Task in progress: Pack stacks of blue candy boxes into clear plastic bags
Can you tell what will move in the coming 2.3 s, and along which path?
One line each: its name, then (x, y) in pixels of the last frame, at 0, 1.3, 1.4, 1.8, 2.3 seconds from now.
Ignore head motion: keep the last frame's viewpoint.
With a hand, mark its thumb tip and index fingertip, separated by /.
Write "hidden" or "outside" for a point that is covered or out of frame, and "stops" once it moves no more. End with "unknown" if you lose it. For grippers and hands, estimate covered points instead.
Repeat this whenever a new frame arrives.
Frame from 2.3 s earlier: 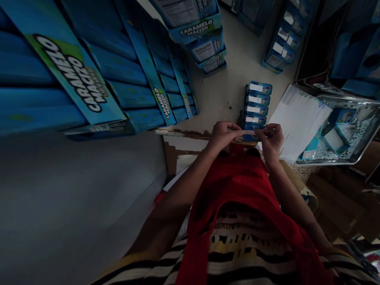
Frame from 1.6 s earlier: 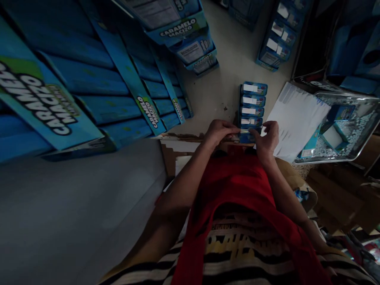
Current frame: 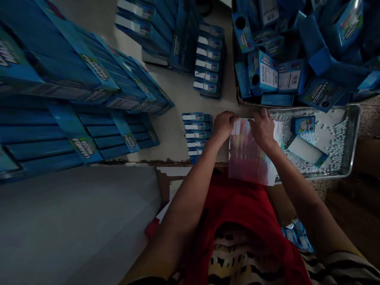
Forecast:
thin clear sticker strip: hidden (225, 156) (220, 160) (202, 177) (196, 161)
left hand: (235, 118)/(238, 119) (213, 148)/(227, 145) (214, 164)/(219, 154) (194, 176)/(197, 178) (188, 160)/(190, 162)
right hand: (251, 118)/(250, 112) (230, 163)/(236, 163) (225, 167)/(232, 167) (206, 175)/(212, 177) (202, 159)/(205, 162)

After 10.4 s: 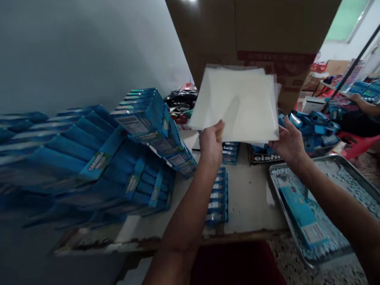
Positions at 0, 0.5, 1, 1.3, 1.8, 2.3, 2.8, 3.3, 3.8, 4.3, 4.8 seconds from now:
tray pack of blue candy boxes: (218, 196) (218, 196) (218, 196) (218, 196) (218, 196) (218, 194) (208, 187) (208, 219) (210, 219) (211, 238) (212, 259)
stack of clear plastic bags: (236, 105) (269, 189) (258, 200) (251, 196) stops
clear plastic bag: hidden hidden hidden hidden hidden hidden hidden hidden (251, 212) (242, 211) (220, 196)
right hand: (282, 115)/(268, 120) (300, 225)/(301, 204) unknown

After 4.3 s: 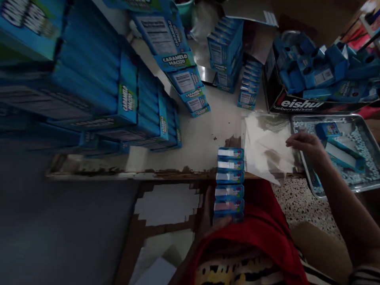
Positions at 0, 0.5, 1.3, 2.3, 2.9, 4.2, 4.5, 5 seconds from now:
tray pack of blue candy boxes: (232, 173) (231, 185) stops
clear plastic bag: (268, 152) (240, 137) (224, 136) (222, 140) (221, 136) (227, 145) (225, 152) (225, 161)
right hand: (288, 139)/(289, 140) (221, 139)/(222, 140) (232, 145)/(234, 146) (241, 152)/(237, 157) (244, 154)/(241, 158) (249, 179)/(247, 180) (248, 177)/(248, 179) (250, 194)/(254, 201)

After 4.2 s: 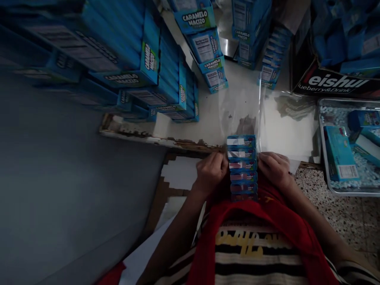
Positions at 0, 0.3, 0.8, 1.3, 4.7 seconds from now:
tray pack of blue candy boxes: (242, 167) (242, 167) (239, 167) (239, 161) (237, 128)
tray pack of blue candy boxes: (274, 58) (274, 58) (274, 58) (274, 58) (354, 20)
clear plastic bag: (240, 123) (238, 131) (237, 141) (239, 154) (239, 126)
left hand: (223, 159)/(222, 169) (226, 160)/(223, 159) (227, 180)/(227, 176) (232, 190)/(226, 177) (229, 138)/(228, 137)
right hand: (260, 160)/(257, 161) (259, 159)/(259, 161) (259, 176)/(262, 183) (249, 192)/(251, 176) (359, 23)/(349, 24)

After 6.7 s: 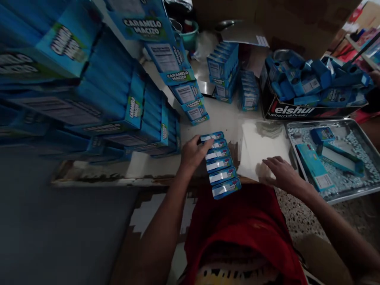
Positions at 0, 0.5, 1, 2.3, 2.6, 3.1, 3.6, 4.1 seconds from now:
tray pack of blue candy boxes: (220, 165) (225, 185) stops
clear plastic bag: hidden (262, 160) (258, 125) (262, 99) (263, 150) (259, 149) (219, 121) (220, 141)
left hand: (215, 140)/(211, 140) (223, 161)/(219, 155) (243, 116)/(246, 113) (265, 138)/(263, 135) (256, 162)/(252, 153) (254, 149)/(247, 142) (208, 146)/(208, 151) (208, 157)/(211, 160)
right hand: (264, 175)/(259, 164) (276, 172)/(272, 166) (271, 114)/(261, 113) (286, 137)/(288, 131) (278, 163)/(281, 165) (260, 148)/(261, 150) (227, 141)/(227, 145) (236, 155)/(236, 158)

